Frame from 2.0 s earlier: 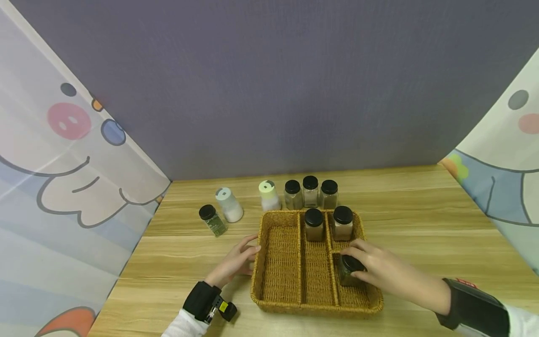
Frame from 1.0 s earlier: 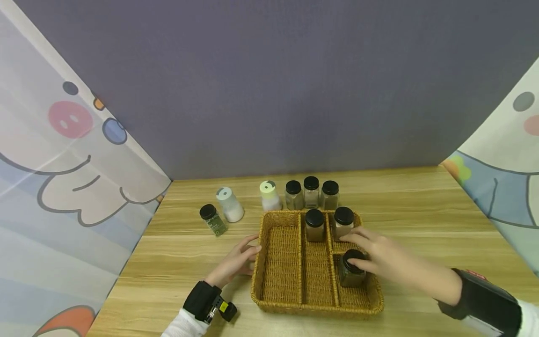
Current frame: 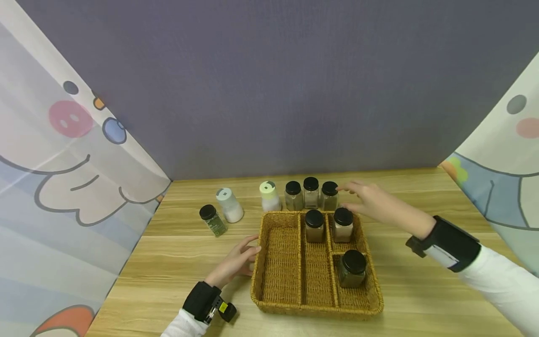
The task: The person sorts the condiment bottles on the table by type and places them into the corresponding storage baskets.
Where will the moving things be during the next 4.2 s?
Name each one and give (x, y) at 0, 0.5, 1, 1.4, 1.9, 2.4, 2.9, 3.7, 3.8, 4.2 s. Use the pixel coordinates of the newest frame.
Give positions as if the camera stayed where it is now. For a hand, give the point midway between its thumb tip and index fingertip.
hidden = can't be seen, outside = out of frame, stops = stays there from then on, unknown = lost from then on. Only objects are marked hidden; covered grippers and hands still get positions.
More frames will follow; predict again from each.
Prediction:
black-lidded jar of brown powder: (328, 196) (328, 196) (328, 196) (328, 196) (329, 196) (329, 196) (329, 196) (332, 190) (333, 189) (335, 187)
right hand: (342, 199) (335, 189) (330, 187) (328, 187) (326, 189) (326, 190) (325, 191) (329, 183) (330, 182) (331, 179)

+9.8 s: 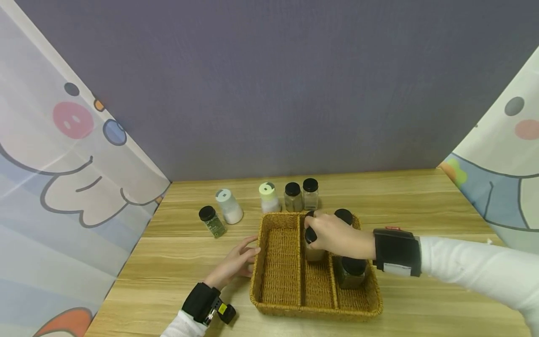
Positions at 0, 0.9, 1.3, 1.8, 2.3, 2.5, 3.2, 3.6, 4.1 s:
right hand: (309, 244) (306, 247) (306, 247) (304, 247) (306, 245) (307, 242) (307, 213) (311, 195) (309, 183)

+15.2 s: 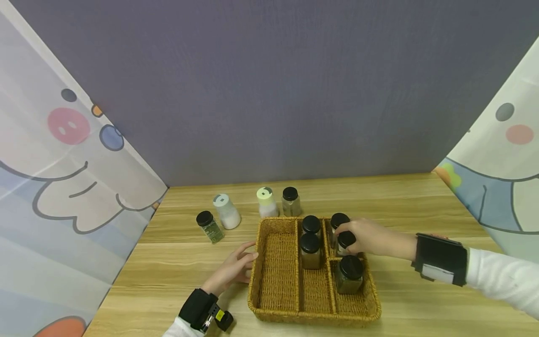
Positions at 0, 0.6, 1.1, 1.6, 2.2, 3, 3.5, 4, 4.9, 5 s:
right hand: (341, 248) (343, 242) (345, 230) (357, 216) (369, 222) (370, 237) (366, 245) stops

